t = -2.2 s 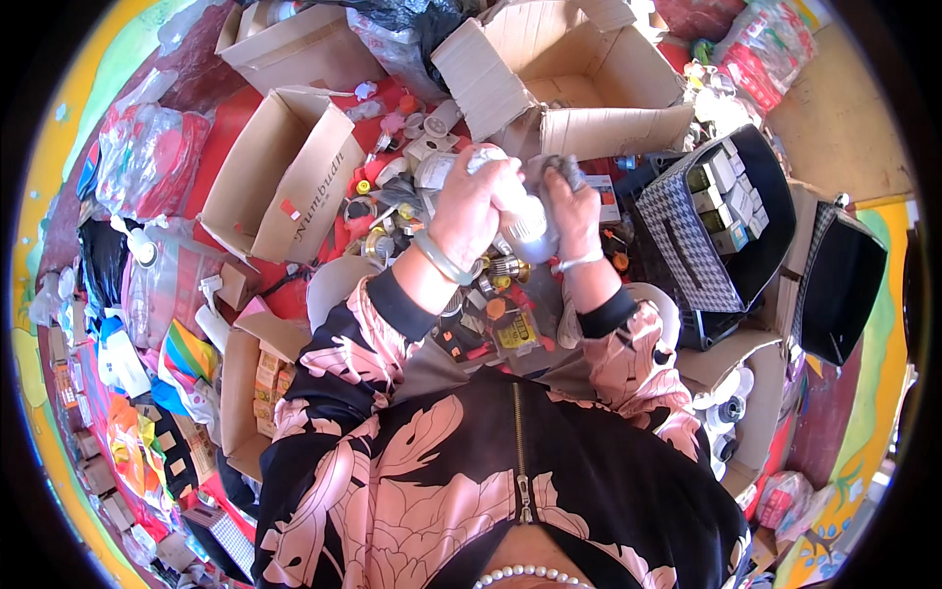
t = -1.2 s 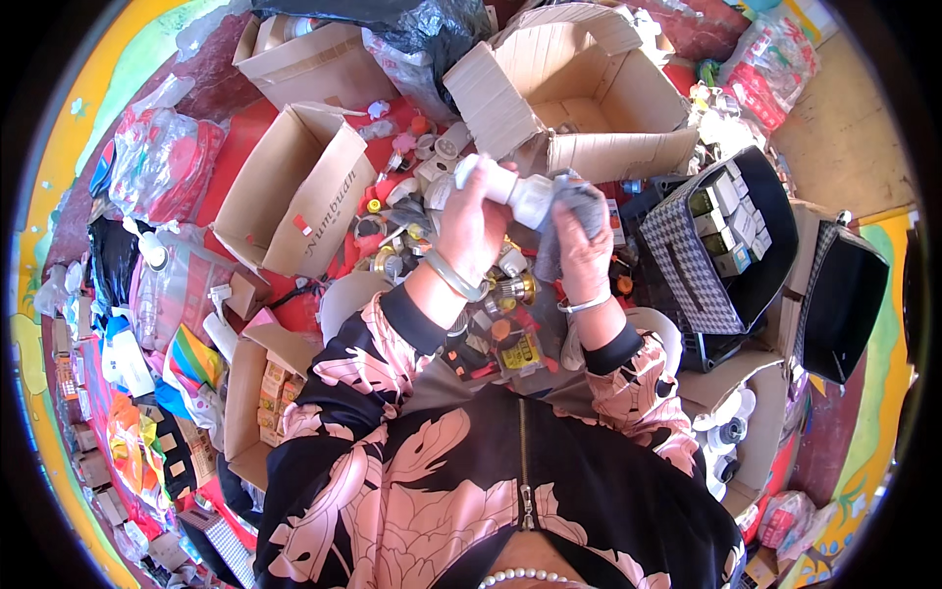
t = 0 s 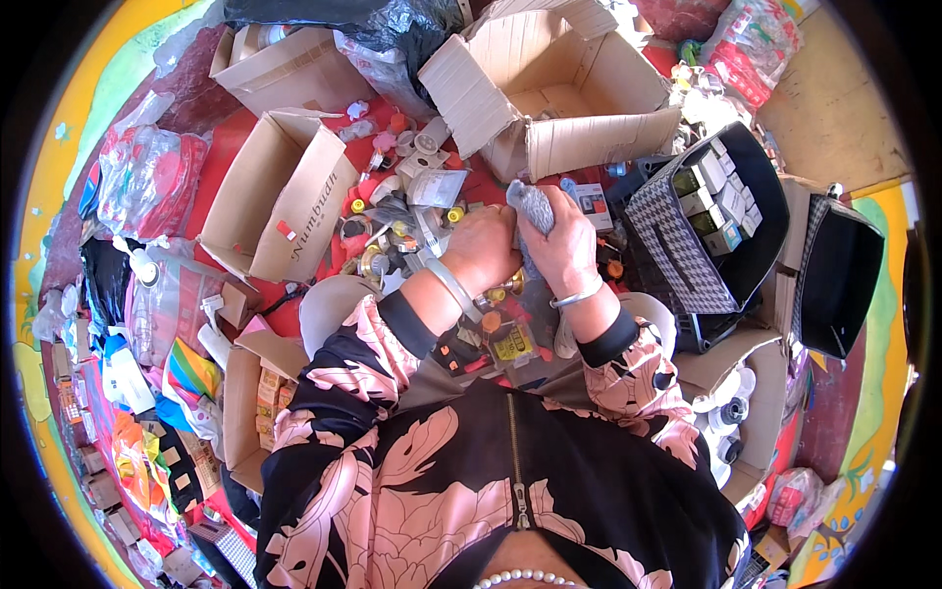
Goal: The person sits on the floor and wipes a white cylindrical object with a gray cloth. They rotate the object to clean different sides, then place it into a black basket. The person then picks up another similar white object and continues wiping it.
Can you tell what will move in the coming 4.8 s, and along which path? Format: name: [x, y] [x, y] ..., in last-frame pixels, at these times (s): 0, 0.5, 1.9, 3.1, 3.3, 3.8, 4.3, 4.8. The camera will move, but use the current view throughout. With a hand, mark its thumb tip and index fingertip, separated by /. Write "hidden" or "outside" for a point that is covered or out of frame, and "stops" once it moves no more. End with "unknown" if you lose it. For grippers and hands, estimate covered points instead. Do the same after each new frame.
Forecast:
white cylindrical lamp socket: [491, 193] [493, 208] [479, 286] hidden hidden [519, 303] [547, 310] [598, 294]
gray cloth: [531, 221] [583, 199] [508, 252] [540, 369] [565, 334] [591, 343] [548, 373] [560, 358]
left hand: [515, 249]/[511, 229] [492, 224]/[492, 196] [501, 289]/[513, 256] [529, 388]/[538, 355] [526, 364]/[533, 338] [508, 277]/[557, 264] [539, 284]/[570, 285] [565, 320]/[583, 291]
right hand: [526, 214]/[533, 191] [602, 196]/[575, 171] [509, 264]/[501, 225] [530, 388]/[545, 355] [554, 353]/[558, 334] [621, 335]/[616, 299] [569, 373]/[575, 302] [631, 344]/[618, 296]

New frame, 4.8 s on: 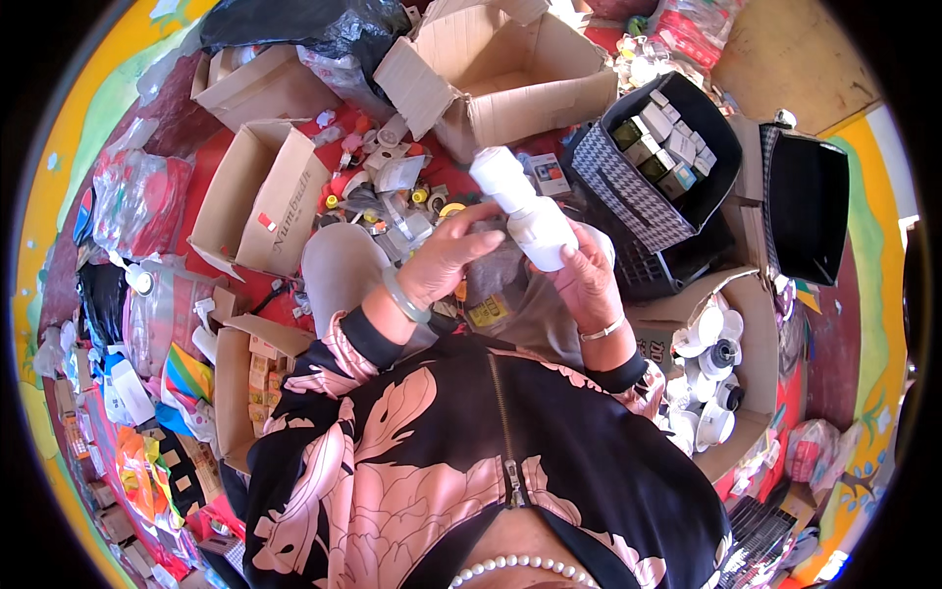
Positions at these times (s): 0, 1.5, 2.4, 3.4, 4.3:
white cylindrical lamp socket: [525, 211] [576, 289] [553, 287] [553, 288] [520, 237]
gray cloth: [496, 268] [535, 337] [522, 343] [520, 340] [510, 307]
left hand: [486, 223]/[510, 209] [570, 311]/[578, 264] [555, 289]/[571, 267] [550, 291]/[570, 265] [550, 270]/[550, 219]
right hand: [564, 248]/[549, 214] [579, 321]/[549, 262] [563, 310]/[533, 279] [565, 312]/[539, 283] [539, 261]/[531, 234]

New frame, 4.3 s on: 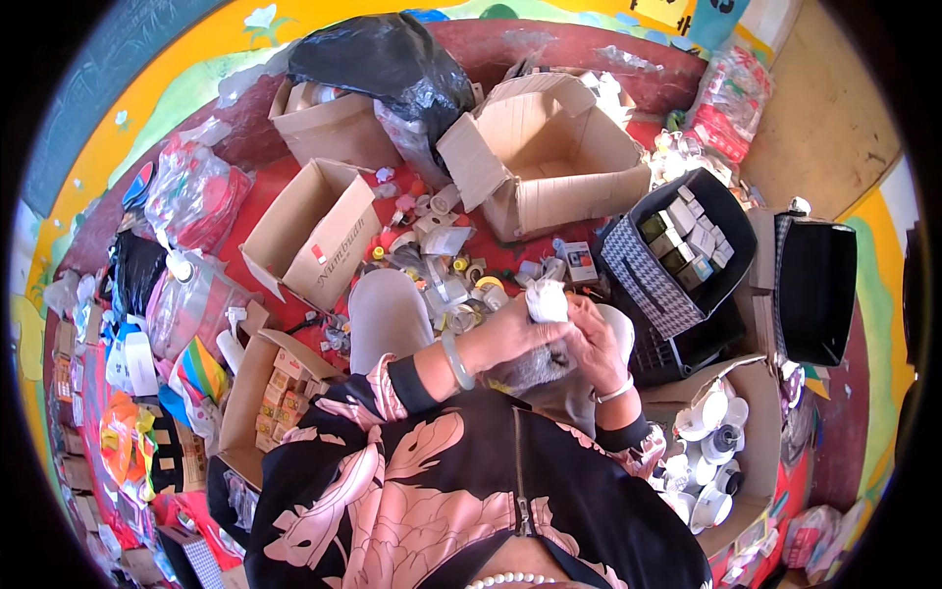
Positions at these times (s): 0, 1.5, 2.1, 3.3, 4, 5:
white cylindrical lamp socket: [546, 305] [530, 347] [456, 325] hidden [532, 342] [532, 354]
gray cloth: [530, 362] [546, 373] [544, 373] [541, 355] [573, 340] [565, 361]
left hand: [568, 333]/[573, 292] [534, 362]/[539, 335] [523, 356]/[529, 323] [532, 358]/[525, 333] [538, 370]/[537, 338] [536, 376]/[532, 346]
right hand: [560, 328]/[556, 305] [546, 366]/[550, 322] [571, 318]/[559, 326] [539, 343]/[544, 328] [593, 330]/[591, 298] [554, 355]/[558, 351]

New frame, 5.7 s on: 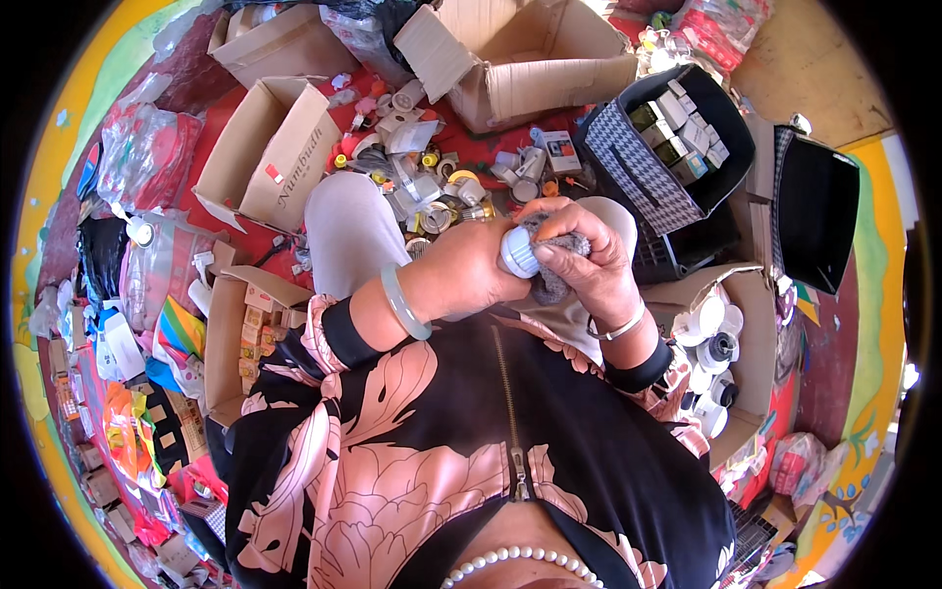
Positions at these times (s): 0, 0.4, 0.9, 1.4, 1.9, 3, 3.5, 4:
white cylindrical lamp socket: [517, 253] [517, 249] [517, 248] [512, 235] [506, 222] [477, 212] [495, 249] [524, 246]
gray cloth: [556, 262] [549, 260] [543, 253] [521, 241] [555, 238] [589, 243] [523, 235] [535, 246]
left hand: [530, 285]/[524, 246] [525, 277]/[514, 239] [517, 271]/[509, 228] [524, 267]/[517, 224] [508, 239]/[493, 210] [497, 240]/[496, 205] [526, 301]/[540, 241] [532, 268]/[519, 239]
right hand: [536, 252]/[541, 244] [533, 234]/[534, 226] [528, 212]/[533, 205] [510, 243]/[509, 208] [568, 169]/[548, 172] [630, 191]/[633, 198] [537, 261]/[534, 211] [558, 228]/[540, 204]

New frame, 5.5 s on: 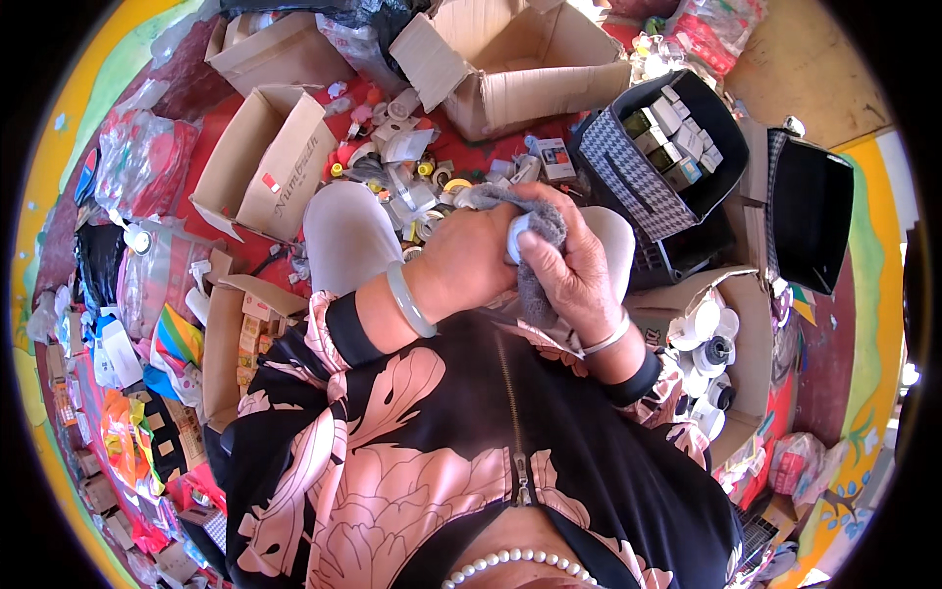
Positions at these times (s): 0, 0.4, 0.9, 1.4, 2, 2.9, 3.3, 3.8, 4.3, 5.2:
white cylindrical lamp socket: [517, 240] [533, 242] [493, 240] [506, 280] [525, 235] [461, 169] [446, 229] [409, 243] [410, 229] [409, 232]
gray cloth: [537, 247] [541, 236] [577, 209] [542, 275] [530, 197] [498, 199] [492, 272] [459, 286] [463, 282] hidden
left hand: [519, 254]/[513, 226] [516, 256]/[524, 227] [510, 278]/[518, 216] [520, 321]/[553, 272] [522, 249]/[533, 210] [495, 158]/[495, 155] [466, 218]/[467, 190] [416, 243]/[412, 213] [385, 204]/[434, 202] [401, 213]/[418, 221]
right hand: [531, 229]/[528, 194] [557, 191]/[546, 184] [636, 178]/[594, 160] [522, 288]/[497, 262] [565, 165]/[546, 156] [474, 217]/[504, 159] [483, 202]/[454, 214] [457, 219]/[423, 234] [466, 212]/[444, 233] [480, 175]/[486, 160]

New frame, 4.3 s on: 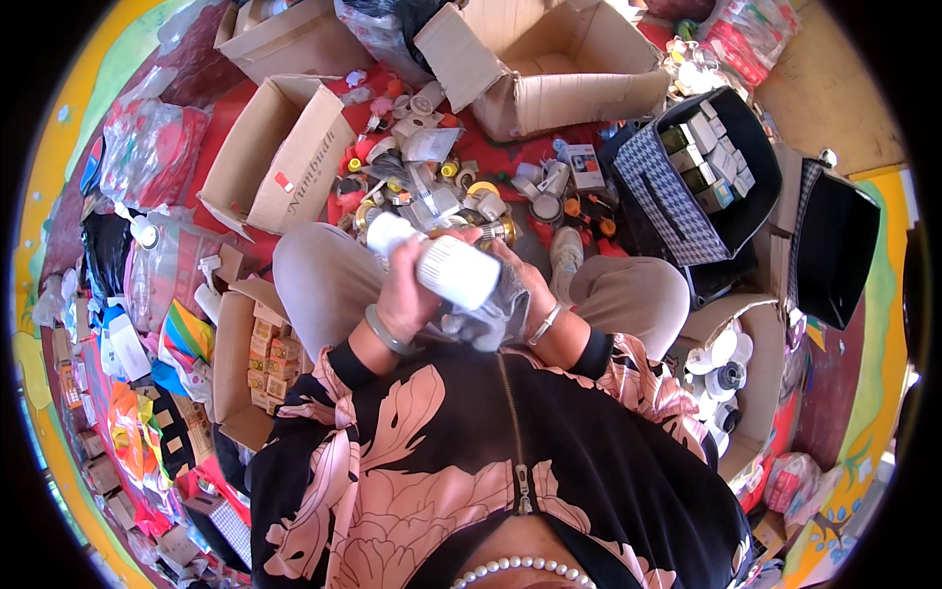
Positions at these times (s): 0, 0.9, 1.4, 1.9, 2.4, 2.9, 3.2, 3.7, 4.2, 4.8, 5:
gray cloth: [489, 312] hidden hidden hidden [518, 193] hidden hidden hidden hidden [521, 270] [527, 280]
white cylindrical lamp socket: hidden hidden hidden hidden [491, 162] [490, 185] [511, 167] [580, 145] [581, 125] [491, 159] [480, 167]
left hand: [410, 232]/[464, 231] [424, 230]/[442, 239] [422, 231]/[437, 242] [426, 235]/[440, 245] [445, 239]/[458, 246] [431, 240]/[450, 232] [439, 240]/[456, 234] [445, 237]/[459, 236] [446, 236]/[465, 224] [420, 248]/[454, 169] [434, 212]/[471, 183]
right hand: [496, 238]/[471, 258] [504, 180]/[510, 164] [511, 177]/[517, 176] [532, 192]/[528, 181] [518, 179]/[517, 154] [530, 227]/[533, 168] [554, 206]/[542, 159] [611, 171]/[554, 163] [602, 194]/[621, 138] [521, 234]/[572, 161] [507, 240]/[543, 167]

